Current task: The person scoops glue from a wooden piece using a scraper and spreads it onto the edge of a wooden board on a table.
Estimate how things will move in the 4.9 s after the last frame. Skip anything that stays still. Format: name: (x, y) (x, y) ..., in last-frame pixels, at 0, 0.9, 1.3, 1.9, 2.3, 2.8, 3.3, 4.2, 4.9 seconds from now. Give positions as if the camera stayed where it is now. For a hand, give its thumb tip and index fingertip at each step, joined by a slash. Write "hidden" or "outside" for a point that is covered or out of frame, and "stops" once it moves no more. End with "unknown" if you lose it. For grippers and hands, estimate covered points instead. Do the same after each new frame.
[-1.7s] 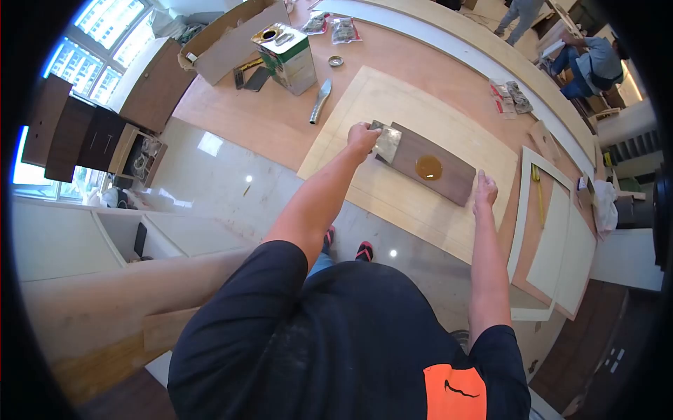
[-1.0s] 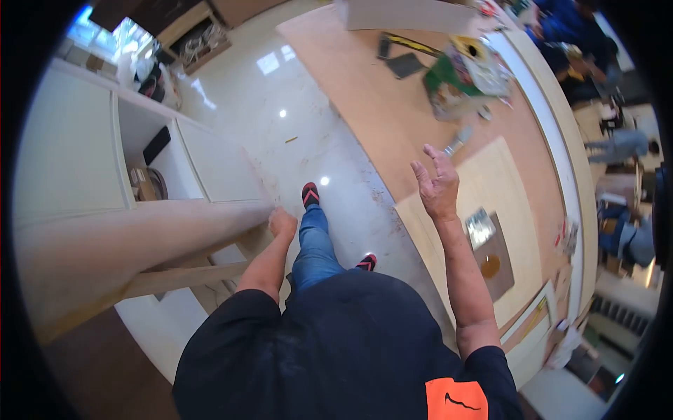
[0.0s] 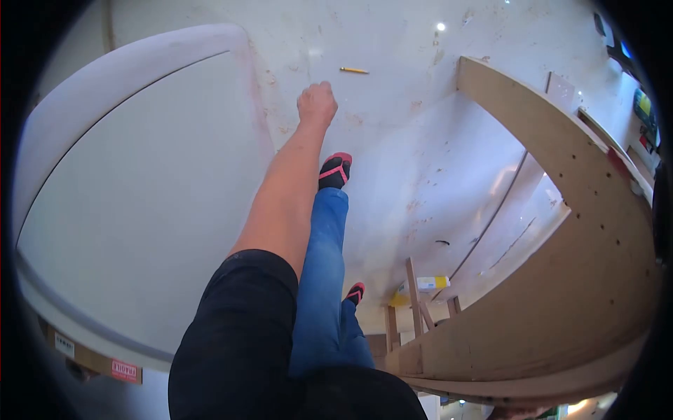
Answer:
metal scraper blade: (453, 383) (453, 383) (453, 383) (453, 383) (453, 383) (453, 383) (453, 383) (454, 382) (448, 398)
dark brown wooden piece with glue: (442, 378) (442, 378) (442, 378) (442, 378) (442, 378) (442, 378) (442, 378) (434, 383) (425, 394)
yellow pencil: (354, 70) (329, 150) (348, 258) hidden hidden hidden hidden hidden hidden
left hand: (324, 95)/(324, 94) (329, 160)/(323, 158) (356, 280)/(350, 261) outside outside outside (452, 395)/(462, 391) (445, 389)/(460, 383) (440, 403)/(445, 401)
right hand: (531, 398)/(573, 368) (546, 398)/(591, 347) (538, 396)/(582, 386) outside (399, 415)/(405, 411) (397, 416)/(402, 411) (420, 387)/(419, 384) (421, 395)/(422, 387) (412, 405)/(415, 395)

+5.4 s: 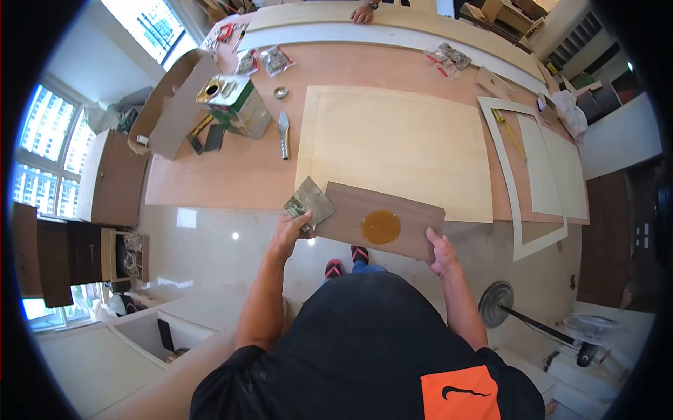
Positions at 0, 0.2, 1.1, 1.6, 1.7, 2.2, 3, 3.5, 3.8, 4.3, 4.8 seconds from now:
metal scraper blade: (310, 203) (283, 215) (333, 230) (342, 231) (342, 232) (348, 242) (342, 227) (355, 231) (359, 231) (365, 219) (366, 218)
dark brown wooden piece with glue: (381, 220) (366, 245) (356, 243) (359, 242) stops
left hand: (310, 214)/(311, 221) (283, 227)/(289, 228) (323, 241)/(328, 230) (333, 241)/(337, 231) (333, 243)/(337, 233) (340, 251)/(349, 242) (339, 230)/(337, 224) (348, 236)/(352, 232) (351, 234)/(355, 232) (358, 217)/(358, 216) (357, 217)/(360, 217)
right hand: (428, 229)/(422, 226) (411, 249)/(408, 246) (398, 240)/(392, 240) (399, 238)/(393, 239) (398, 238)/(393, 239) (398, 236)/(393, 236) stops

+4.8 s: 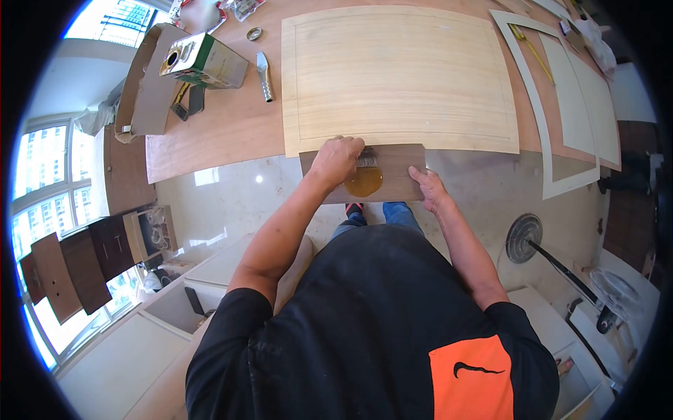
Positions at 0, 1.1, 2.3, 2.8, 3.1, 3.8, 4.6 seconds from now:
metal scraper blade: (364, 153) (356, 149) (339, 185) (336, 180) (317, 155) (323, 159) (338, 150)
dark brown wooden piece with glue: (364, 174) (367, 180) (350, 179) (352, 179) (344, 177) stops
left hand: (353, 154)/(355, 153) (358, 169)/(363, 154) (330, 192)/(334, 188) (328, 193)/(336, 182) (316, 172)/(321, 158) (324, 176)/(328, 157) (346, 168)/(345, 147)
right hand: (410, 167)/(405, 167) (412, 172)/(407, 170) (392, 172)/(391, 168) (395, 170)/(392, 167) (386, 169)/(385, 165) stops

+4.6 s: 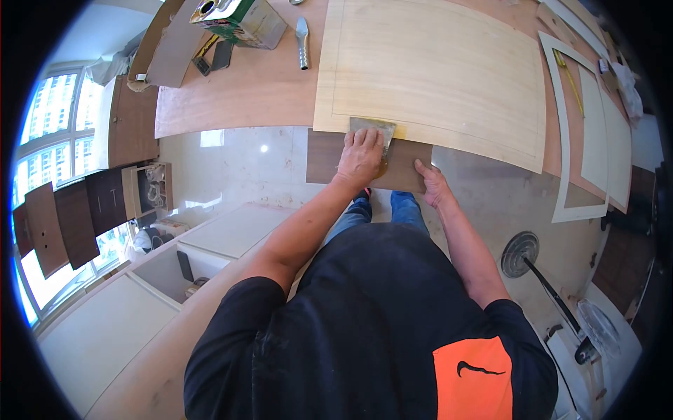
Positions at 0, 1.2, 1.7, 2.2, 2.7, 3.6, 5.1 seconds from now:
metal scraper blade: (373, 132) (344, 131) (364, 141) (336, 136) (334, 152) (327, 130) (333, 138)
dark brown wooden piece with glue: (373, 161) (361, 163) (365, 164) (359, 162) (357, 164) (353, 158) (352, 158)
left hand: (377, 152)/(381, 131) (341, 150)/(350, 133) (362, 163)/(371, 145) (334, 153)/(341, 136) (333, 171)/(337, 155) (329, 148)/(331, 129) (334, 156)/(340, 139)
right hand: (415, 161)/(412, 157) (406, 160)/(401, 159) (407, 159)/(402, 159) (404, 158)/(400, 157) (402, 159)/(399, 157) (400, 156)/(394, 157) (397, 157)/(393, 156)

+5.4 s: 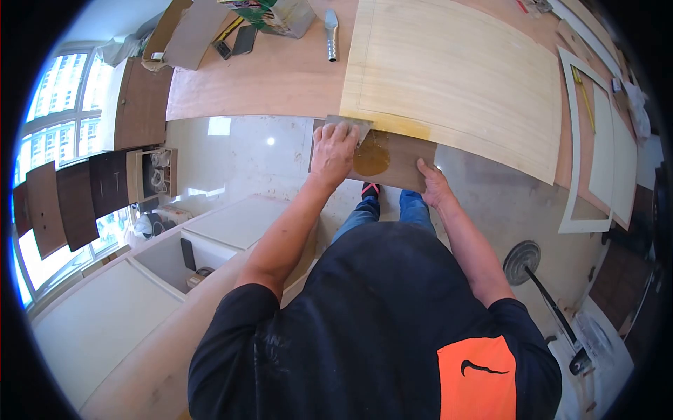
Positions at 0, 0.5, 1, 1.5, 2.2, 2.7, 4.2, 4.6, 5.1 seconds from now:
metal scraper blade: (350, 128) (358, 132) (351, 142) (362, 117) (346, 123) (345, 150) (360, 124) (365, 128) (364, 130)
left hand: (349, 145)/(358, 129) (357, 145)/(362, 132) (350, 153)/(352, 146) (350, 131)/(359, 116) (339, 122)/(333, 122) (336, 151)/(336, 149) (352, 145)/(356, 135) (364, 151)/(368, 135) (363, 152)/(366, 133)

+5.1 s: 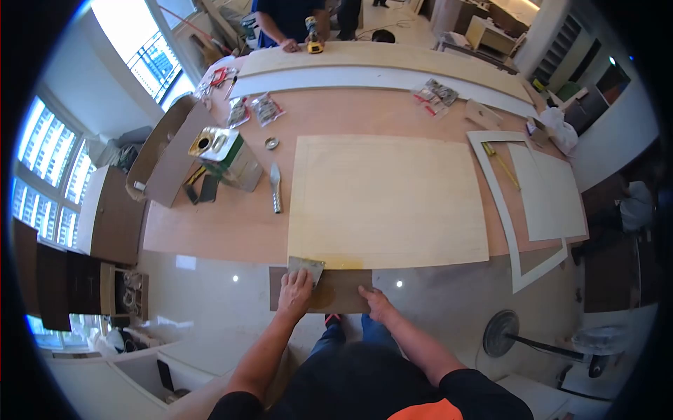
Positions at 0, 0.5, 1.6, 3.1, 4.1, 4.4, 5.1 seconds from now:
metal scraper blade: (307, 271) (306, 270) (303, 265) (305, 271) (294, 264) (314, 278) (352, 264)
dark brown wooden piece with glue: (322, 291) (322, 290) (321, 291) (324, 292) (320, 291) (327, 293) (348, 291)
left hand: (309, 289)/(309, 273) (307, 286)/(309, 273) (307, 277)/(306, 262) (306, 285)/(308, 270) (296, 277)/(296, 262) (313, 290)/(317, 276) (357, 282)/(359, 264)
right hand: (359, 287)/(355, 286) (358, 286)/(356, 283) (357, 287)/(356, 285) (360, 288)/(358, 286) (355, 287)/(353, 286) (361, 287)/(358, 285) (382, 285)/(379, 285)

